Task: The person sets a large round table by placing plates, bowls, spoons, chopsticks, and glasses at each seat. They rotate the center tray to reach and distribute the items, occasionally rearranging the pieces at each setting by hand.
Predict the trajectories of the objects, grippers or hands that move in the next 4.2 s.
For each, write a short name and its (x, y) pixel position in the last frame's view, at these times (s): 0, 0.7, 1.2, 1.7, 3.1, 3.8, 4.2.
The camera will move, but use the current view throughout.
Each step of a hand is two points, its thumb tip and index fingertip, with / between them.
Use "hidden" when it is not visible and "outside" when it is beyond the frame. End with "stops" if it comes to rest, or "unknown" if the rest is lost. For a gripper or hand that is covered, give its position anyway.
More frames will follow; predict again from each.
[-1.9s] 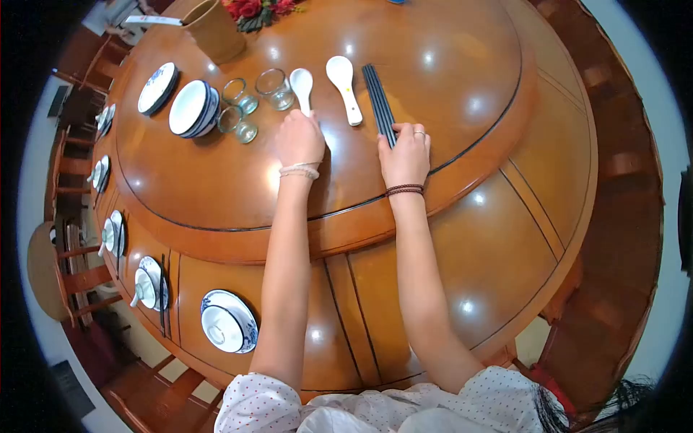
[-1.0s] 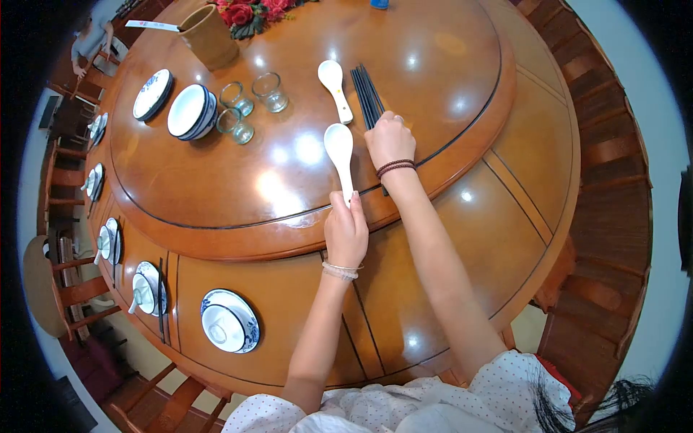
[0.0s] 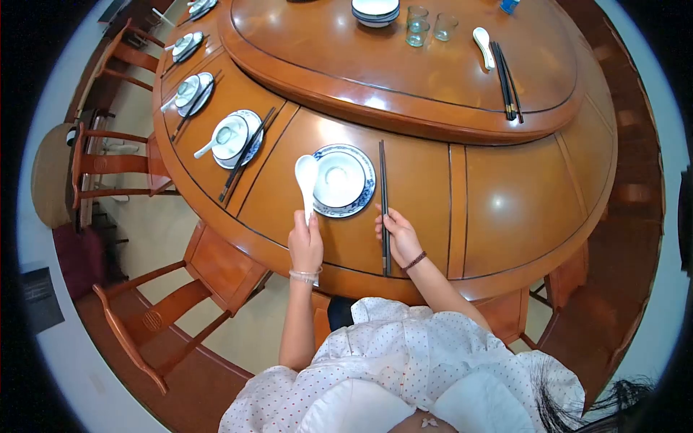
white ceramic spoon: (307, 182) (316, 181) (320, 184) (320, 187) stops
pair of black chopsticks: (384, 208) (360, 202) (357, 204) (356, 206) (358, 199) stops
left hand: (310, 215)/(309, 222) (308, 207)/(300, 207) (312, 209)/(302, 209) (306, 221)/(298, 215) (286, 216)/(286, 213) (287, 215)/(287, 214) (279, 215)/(281, 216)
right hand: (385, 215)/(376, 206) (354, 211)/(368, 193) (354, 214)/(366, 194) (346, 222)/(364, 202) (348, 218)/(367, 197) (342, 221)/(364, 199) (372, 181)/(376, 160)

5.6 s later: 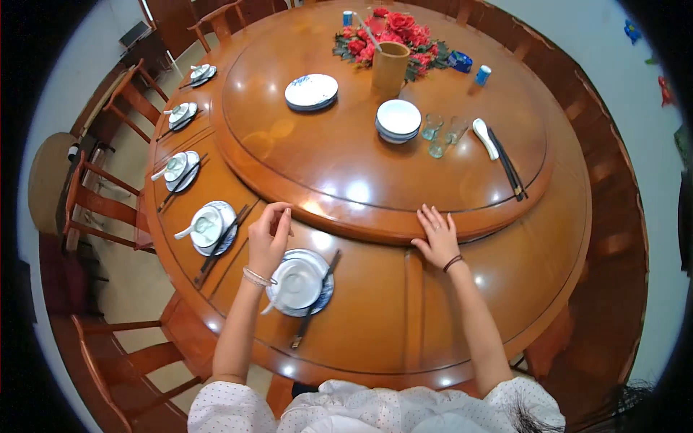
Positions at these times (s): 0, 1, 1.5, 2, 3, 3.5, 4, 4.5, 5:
round wooden turntable: (384, 114) (399, 143) stops
blue-patterned white plate: (311, 90) (349, 118) (368, 126) (393, 291) (401, 308) stops
white bowl with blue rim: (398, 116) (398, 116) (398, 116) (398, 116) (398, 116) (398, 116) (452, 131) (452, 131) (486, 155)
small clear glass: (440, 145) (440, 145) (440, 145) (440, 145) (440, 145) (440, 145) (440, 145) (497, 142) (529, 177)
left hand: (287, 212)/(291, 209) (355, 121)/(350, 133) (373, 137)/(365, 136) (396, 317)/(379, 312) (402, 337)/(390, 324) (511, 231)/(507, 222) (487, 135)/(470, 141) (482, 136)/(473, 131) (502, 164)/(491, 156)
right hand: (414, 241)/(421, 212) (410, 220)/(406, 205) (434, 217)/(435, 204) (439, 290)/(437, 269) (443, 300)/(445, 288) (506, 221)/(505, 211) (503, 148)/(514, 138) (497, 146)/(505, 139) (526, 185)/(525, 174)

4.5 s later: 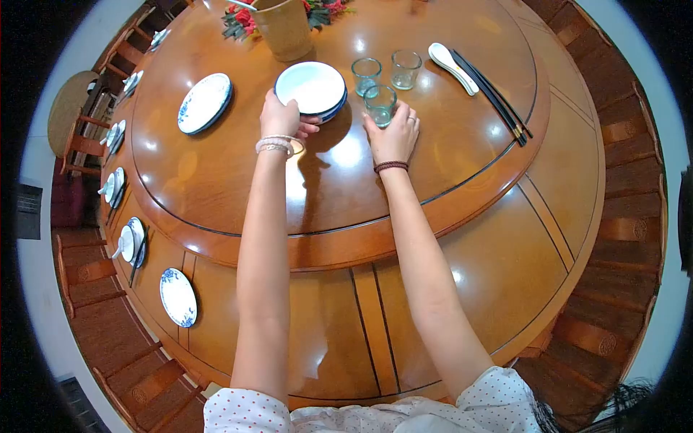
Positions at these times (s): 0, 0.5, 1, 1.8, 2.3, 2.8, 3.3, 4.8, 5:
round wooden turntable: (330, 108) (330, 108) (330, 108) (330, 108) (330, 108) (315, 97) (312, 74) (330, 95) (330, 95)
white bowl with blue rim: (310, 88) (269, 145) (171, 330) (167, 307) stops
small clear glass: (380, 106) (343, 201) (178, 329) (165, 309) stops
white ceramic spoon: (449, 64) (449, 64) (449, 64) (449, 64) (449, 64) (449, 64) (449, 64) (339, 94) (336, 94)
left hand: (290, 100)/(287, 90) (256, 165)/(249, 146) (173, 340)/(166, 328) (167, 319)/(168, 310) (172, 338)/(165, 326) (191, 355)/(186, 343) (184, 339)/(175, 325) (354, 122)/(336, 123) (345, 126)/(328, 121)
right hand: (368, 116)/(398, 102) (312, 221)/(347, 191) (175, 344)/(171, 318) (167, 318)/(155, 301) (163, 318)/(146, 297) (222, 276)/(213, 233) (174, 276)/(172, 237) (402, 193)/(407, 190) (394, 190)/(400, 191)

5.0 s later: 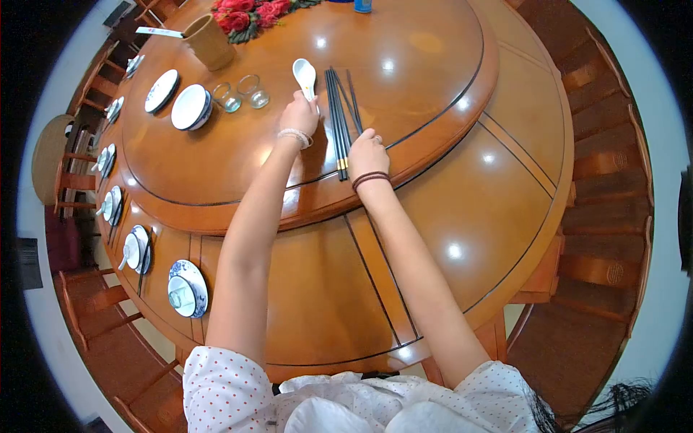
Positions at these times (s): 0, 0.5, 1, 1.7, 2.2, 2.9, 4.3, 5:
round wooden turntable: (303, 92) (303, 92) (303, 92) (303, 92) (303, 92) (303, 92) (268, 83) (288, 95)
white ceramic spoon: (305, 79) (221, 287) (158, 309) (168, 305) stops
pair of black chopsticks: (352, 108) (271, 261) (215, 301) (211, 300) (209, 301) (210, 302) (207, 295) (207, 295)
blue-patterned white plate: (161, 90) (161, 90) (161, 90) (161, 90) (161, 90) (161, 90) (161, 90) (177, 96)
left hand: (316, 98)/(302, 98) (239, 319)/(230, 305) (166, 330)/(164, 322) (167, 320)/(166, 309) (168, 321)/(164, 308) (181, 338)/(190, 335) (123, 255)/(123, 246) (160, 110)/(156, 122)
right hand: (363, 139)/(369, 140) (277, 314)/(273, 297) (212, 334)/(211, 325) (201, 326)/(203, 323) (197, 326)/(199, 324) (198, 327)/(200, 326) (207, 234)/(207, 213) (156, 146)/(167, 134)

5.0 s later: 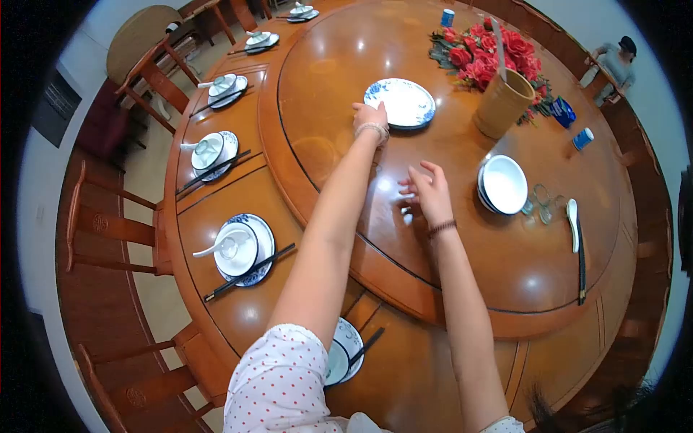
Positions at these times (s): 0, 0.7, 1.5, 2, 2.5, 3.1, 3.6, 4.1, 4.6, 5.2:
round wooden turntable: (449, 157) (449, 157) (449, 157) (449, 157) (449, 157) (449, 157) (449, 157) (449, 157) (449, 157) (483, 174)
blue-patterned white plate: (400, 102) (417, 141) (440, 415) (456, 409) stops
white bowl with blue rim: (504, 183) (504, 183) (504, 183) (504, 183) (504, 183) (543, 210) (561, 227) (470, 415) (461, 414) (462, 412)
left hand: (377, 102)/(357, 108) (400, 155)/(382, 139) (416, 423)/(404, 404) (439, 424)/(423, 413) (459, 413)/(449, 403) (536, 209)/(515, 200) (552, 235)/(544, 222) (456, 427)/(440, 419) (450, 426)/(434, 416) (458, 421)/(440, 408)
right hand: (410, 169)/(420, 160) (425, 165)/(434, 171) (441, 424)/(457, 412) (463, 418)/(475, 407) (497, 400)/(497, 396) (549, 235)/(549, 229) (559, 245)/(565, 229) (479, 419)/(485, 400) (474, 417)/(483, 399) (538, 341)/(555, 318)

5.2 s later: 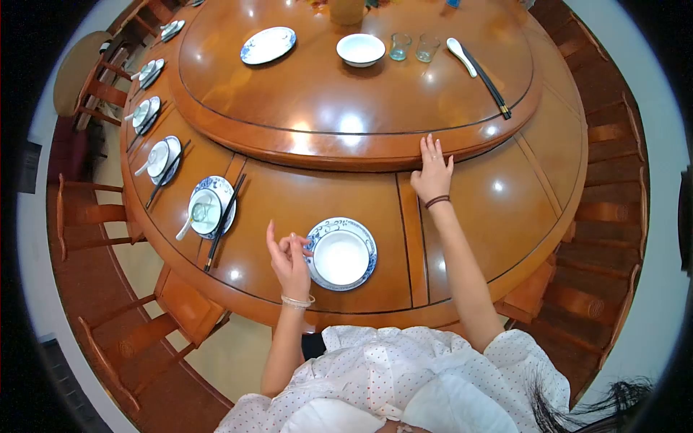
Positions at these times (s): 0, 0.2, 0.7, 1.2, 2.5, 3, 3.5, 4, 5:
small clear glass: (427, 49) (427, 49) (400, 47) (369, 46) (339, 259) stops
white ceramic spoon: (459, 54) (459, 54) (459, 54) (459, 54) (459, 54) (459, 54) (381, 54) (376, 45) (326, 274)
pair of black chopsticks: hidden hidden hidden (398, 95) (398, 95) (398, 95) (405, 87) (424, 116) (372, 265)
left hand: (294, 236)/(273, 221) (327, 189)/(311, 171) (418, 65)/(407, 41) (381, 52)/(376, 37) (335, 275)/(327, 249) (354, 171)/(345, 153) (390, 69)/(371, 70) (381, 69)/(367, 72) (326, 294)/(318, 284)
right hand: (421, 171)/(426, 139) (413, 172)/(420, 139) (367, 163)/(369, 141) (340, 161)/(335, 144) (340, 278)/(336, 250) (392, 144)/(396, 139) (406, 116)/(415, 102) (429, 151)/(437, 136) (368, 295)/(367, 295)

